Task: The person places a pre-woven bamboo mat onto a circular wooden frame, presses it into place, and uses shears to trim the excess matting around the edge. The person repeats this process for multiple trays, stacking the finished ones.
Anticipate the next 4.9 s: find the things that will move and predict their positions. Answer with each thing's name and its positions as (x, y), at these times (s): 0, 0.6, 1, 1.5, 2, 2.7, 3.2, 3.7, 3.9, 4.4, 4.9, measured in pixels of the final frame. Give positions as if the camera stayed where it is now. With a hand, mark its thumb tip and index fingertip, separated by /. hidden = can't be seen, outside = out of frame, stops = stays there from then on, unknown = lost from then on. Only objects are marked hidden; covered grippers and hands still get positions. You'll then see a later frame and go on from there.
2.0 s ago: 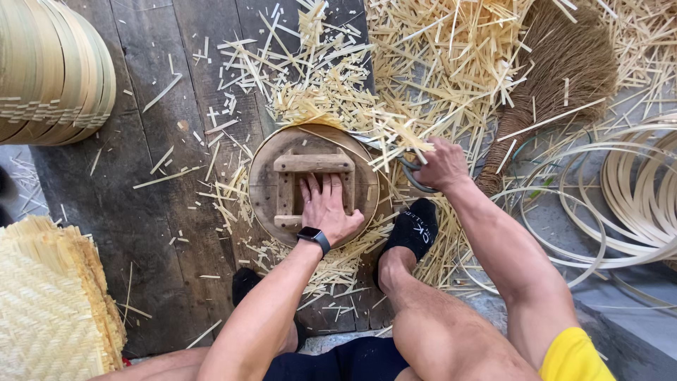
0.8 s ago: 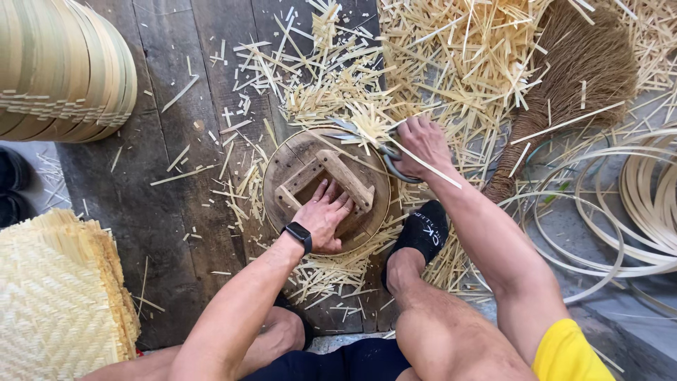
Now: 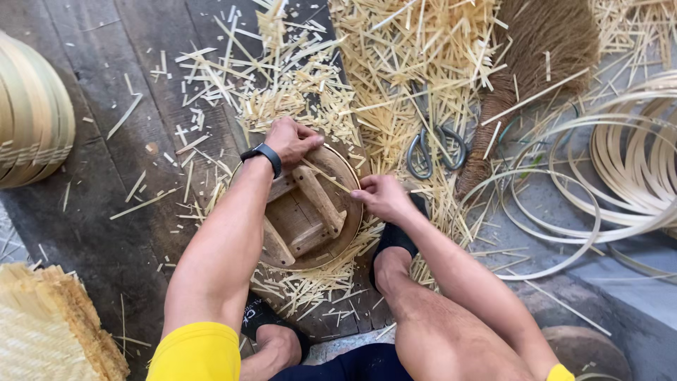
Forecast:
round wooden mold: (299, 210) (297, 204) (299, 209) (304, 210) (303, 209) (303, 175) (300, 181) (335, 193) (365, 200) (375, 204) (338, 197)
round woven bamboo tray: (299, 210) (297, 204) (299, 208) (306, 209) (306, 207) (307, 170) (304, 175) (321, 166) (358, 176) (206, 132) (283, 171)
left hand: (320, 140)/(316, 137) (248, 164)/(241, 167) (245, 176)/(234, 171) (255, 147)/(254, 149) (246, 236)/(247, 235) (299, 234)/(296, 235) (298, 236)/(297, 236) (256, 232)/(240, 197) (368, 272)/(331, 207) (103, 159)/(145, 175) (188, 144)/(210, 147)
right hand: (356, 195)/(362, 188) (468, 124)/(462, 108) (359, 220)/(368, 205) (361, 223)/(370, 209) (363, 220)/(366, 210) (367, 198)/(369, 194) (367, 183)/(380, 169) (337, 185)/(335, 155) (399, 180)/(373, 163) (443, 182)/(392, 167) (394, 199)/(387, 194)

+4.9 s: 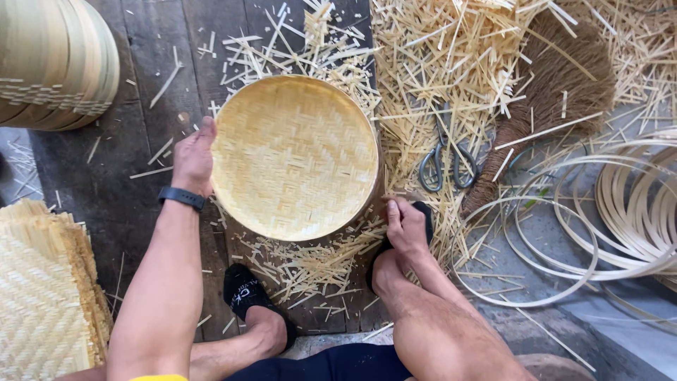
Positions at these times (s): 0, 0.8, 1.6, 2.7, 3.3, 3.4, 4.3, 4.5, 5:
round wooden mold: (343, 186) (294, 174) (294, 174) (294, 174) (294, 174) (294, 174) (294, 174) (294, 174) hidden
round woven bamboo tray: (294, 158) (261, 70) outside hidden hidden hidden hidden hidden hidden
square woven bamboo mat: (32, 298) (32, 298) (32, 298) outside (322, 177) (326, 170) (355, 190) (330, 170) (323, 166)
left hand: (208, 119)/(227, 127) (215, 154)/(226, 147) outside outside (331, 273)/(336, 234) (310, 226)/(292, 197) (339, 253)/(337, 253) (274, 204)/(271, 219) (263, 178)/(250, 184)
right hand: (393, 202)/(386, 198) (391, 199)/(393, 200) (386, 195)/(390, 198) (391, 181)/(393, 181) (388, 179)/(393, 176) (390, 179)/(392, 170) (326, 223)/(321, 188) (326, 222)/(321, 186) (381, 194)/(391, 165)

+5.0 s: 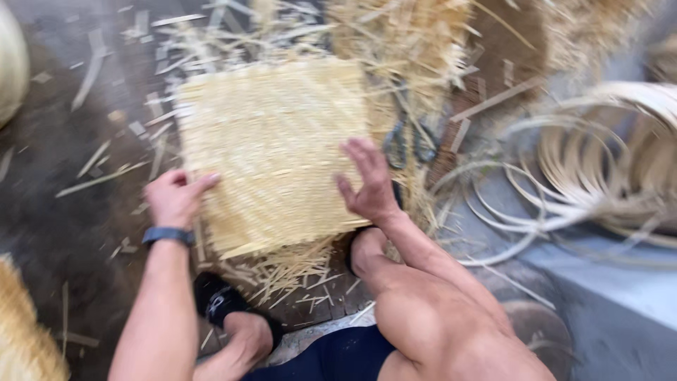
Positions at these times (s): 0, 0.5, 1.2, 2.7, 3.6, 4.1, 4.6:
square woven bamboo mat: (277, 157) (245, 142) (274, 158) stops
thin bamboo hoop: hidden (548, 157) (395, 189) (334, 199) (295, 133) (294, 137) (277, 139)
left hand: (215, 177)/(202, 185) (192, 174)/(141, 162) (328, 83)/(365, 167) (224, 185)/(233, 218) (115, 165)/(167, 175) (144, 181)/(180, 197) (194, 167)/(181, 155)
right hand: (339, 174)/(346, 145) (511, 175)/(538, 152) (380, 187)/(384, 173) (294, 181)/(352, 157) (431, 121)/(388, 132) (413, 110)/(386, 128) (348, 137)/(349, 123)

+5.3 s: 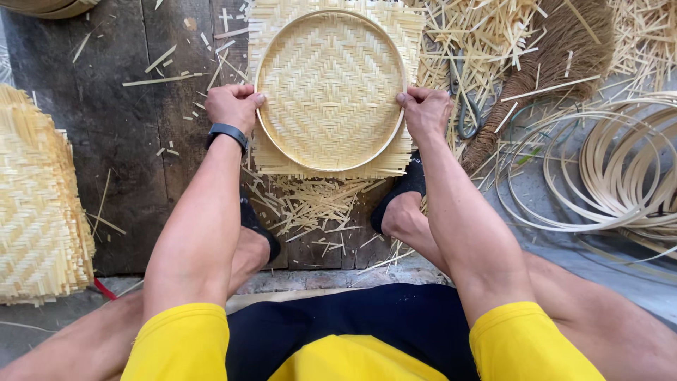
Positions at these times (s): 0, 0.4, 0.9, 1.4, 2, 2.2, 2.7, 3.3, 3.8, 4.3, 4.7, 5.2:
square woven bamboo mat: (332, 89) (332, 89) (332, 89) (334, 87) (331, 90) (328, 107) (328, 107) (324, 109) (319, 92) (329, 117) (342, 95) (336, 109)
thin bamboo hoop: (331, 91) (331, 92) (328, 88) (330, 81) (330, 84) (328, 101) (328, 105) (324, 108) (319, 95) (329, 120) (339, 100) (336, 112)
left hand: (261, 97)/(253, 87) (262, 99)/(255, 94) (257, 91)/(251, 91) (305, 15)/outside outside/(324, 3) (323, 4)/(311, 28) (321, 11)/(315, 29) (273, 23)/(271, 50) (223, 75)/(214, 76) (252, 99)/(265, 108) (226, 69)/(266, 75) (325, 134)/(281, 95)
right hand: (400, 95)/(407, 88) (400, 95)/(406, 86) (398, 94)/(402, 87) (296, 172)/(299, 112) (335, 16)/outside (342, 12)/(345, 24) (379, 23)/(376, 56) (392, 33)/(387, 53) (520, 79)/(531, 92) (392, 112)/(396, 122) (437, 83)/(410, 87) (349, 101)/(349, 53)

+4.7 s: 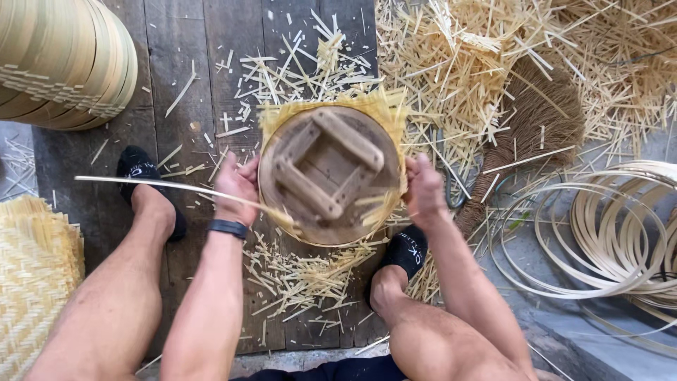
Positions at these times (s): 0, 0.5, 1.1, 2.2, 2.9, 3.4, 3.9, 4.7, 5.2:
round wooden mold: (330, 176) (328, 185) (330, 189) (324, 183) (317, 184) (324, 195) stops
metal shears: (449, 171) (449, 171) (435, 170) (399, 167) (405, 168) (390, 165) (388, 166) (382, 164) (378, 158)
square woven bamboo mat: (332, 171) (328, 183) (330, 189) (326, 185) (317, 187) (324, 195) stops
thin bamboo hoop: (330, 176) (328, 185) (330, 189) (324, 183) (317, 184) (324, 195) stops
left hand: (229, 155)/(264, 156) (320, 201)/(278, 172) (345, 186)/(307, 155) (360, 206)/(358, 160) (336, 228)/(362, 195) (355, 229)/(343, 183) (344, 241)/(342, 193) (363, 195)/(317, 164) (353, 220)/(335, 169)
right hand: (421, 157)/(397, 159) (339, 175)/(337, 135) (435, 180)/(448, 173) (398, 177)/(422, 166) (411, 178)/(425, 183) (401, 182)/(414, 170) (398, 174)/(411, 171) (388, 175)/(408, 154) (394, 172)/(405, 153)

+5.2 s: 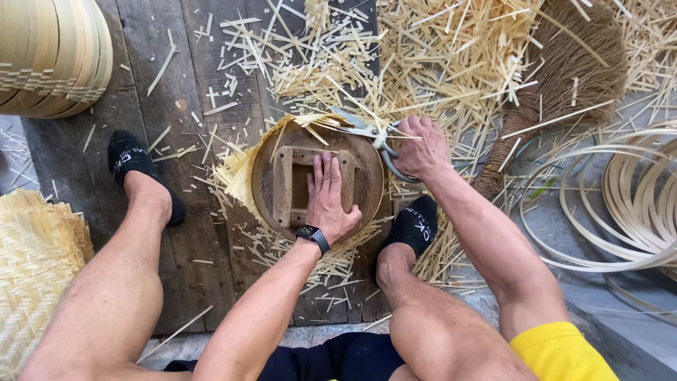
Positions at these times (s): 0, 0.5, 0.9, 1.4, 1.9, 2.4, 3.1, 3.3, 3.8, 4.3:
metal shears: (381, 138) (380, 132) (381, 143) (385, 141) (388, 140) (397, 148) (410, 150) (389, 148) (473, 107) (468, 113)
left hand: (356, 207)/(332, 155) (341, 220)/(342, 164) (361, 176)/(313, 153) (361, 198)/(328, 154) (347, 211)/(335, 161) (329, 236)/(344, 181) (303, 236)/(341, 199) (303, 234)/(342, 198) (335, 129)/(335, 127) (353, 128)/(343, 121)
right hand: (399, 152)/(410, 130) (401, 146)/(414, 139) (393, 154)/(413, 140) (392, 148)/(413, 117) (397, 140)/(415, 125) (408, 143)/(420, 143) (411, 156)/(430, 139) (393, 149)/(410, 139) (456, 142)/(485, 124) (376, 176)/(381, 177)

